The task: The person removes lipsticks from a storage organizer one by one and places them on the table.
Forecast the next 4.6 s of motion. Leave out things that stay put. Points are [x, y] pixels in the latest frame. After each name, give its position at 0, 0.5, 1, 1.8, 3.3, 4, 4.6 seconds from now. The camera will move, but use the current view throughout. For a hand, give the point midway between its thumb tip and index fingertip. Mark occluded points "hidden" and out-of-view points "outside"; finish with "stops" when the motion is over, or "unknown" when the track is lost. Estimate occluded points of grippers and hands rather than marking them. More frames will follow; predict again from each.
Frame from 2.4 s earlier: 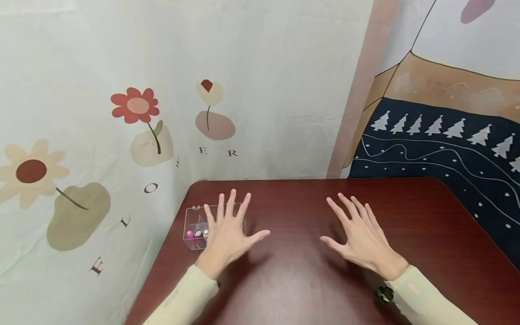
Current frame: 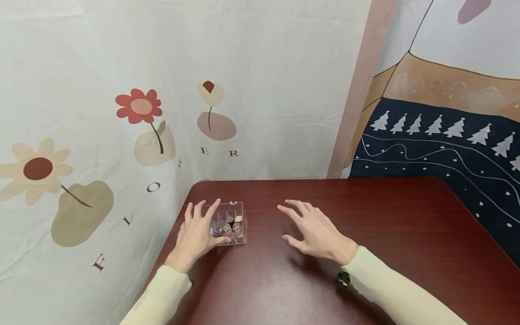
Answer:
clear plastic lipstick organizer: [216, 225] [223, 226] [234, 228] [249, 228] [279, 227] [292, 227] [298, 227]
black lipstick: [232, 222] [238, 223] [249, 226] [263, 225] [289, 225] [304, 224] [311, 224]
slim brown lipstick with rose-gold top: [239, 221] [246, 223] [257, 225] [272, 225] [299, 225] [314, 225] [321, 225]
pink lipstick with round clear cap: [237, 231] [245, 232] [256, 234] [272, 235] [299, 234] [314, 235] [322, 234]
left hand: [217, 220] [222, 222] [231, 225] [242, 225] [258, 224] [270, 225] [277, 224]
right hand: [274, 222] [258, 224] [252, 225] [263, 222] [291, 222] [305, 223] [313, 223]

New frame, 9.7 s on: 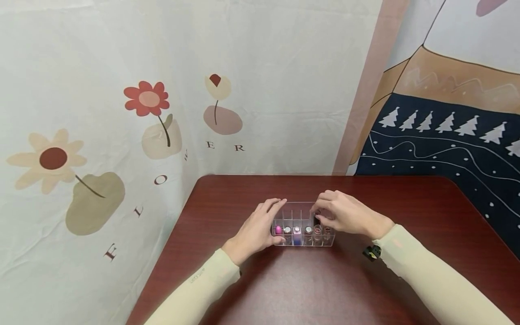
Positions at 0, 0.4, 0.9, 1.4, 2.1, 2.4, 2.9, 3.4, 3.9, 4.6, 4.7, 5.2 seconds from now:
black lipstick: [317, 218] [316, 215] [320, 208] [329, 204] [344, 200] [349, 203] [354, 209] [355, 214] stops
right hand: [309, 216] [309, 211] [315, 203] [324, 198] [340, 195] [344, 198] [349, 203] [349, 207] [348, 208] [347, 205] [346, 205] [337, 208]

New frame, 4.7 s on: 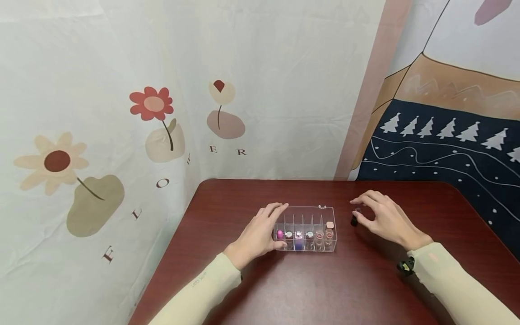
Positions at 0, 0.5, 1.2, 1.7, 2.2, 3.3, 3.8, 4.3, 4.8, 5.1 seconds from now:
right hand: [347, 209] [339, 212] [329, 217] [324, 221] [323, 223] [321, 226] [321, 226] [322, 224] [322, 220] [322, 218]

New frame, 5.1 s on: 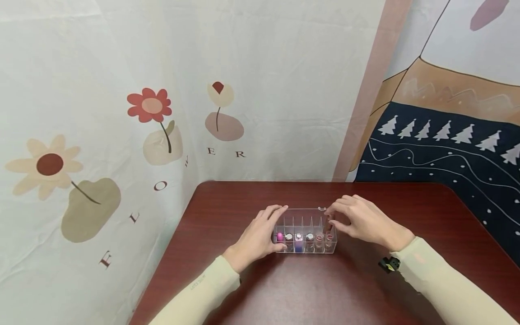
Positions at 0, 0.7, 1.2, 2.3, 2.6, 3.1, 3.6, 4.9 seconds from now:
slim brown lipstick with rose-gold top: [330, 222] [332, 219] [336, 213] [359, 206] [367, 204] [372, 209] [368, 215] [364, 219]
right hand: [322, 220] [328, 214] [334, 210] [357, 202] [365, 200] [368, 203] [364, 210] [360, 215]

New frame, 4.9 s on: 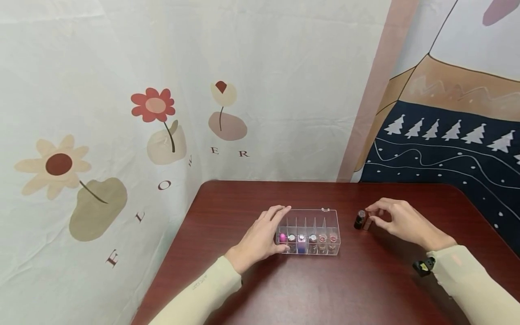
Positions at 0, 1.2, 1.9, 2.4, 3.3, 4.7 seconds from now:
right hand: [364, 217] [349, 215] [338, 224] [328, 234] [323, 240] [323, 239]

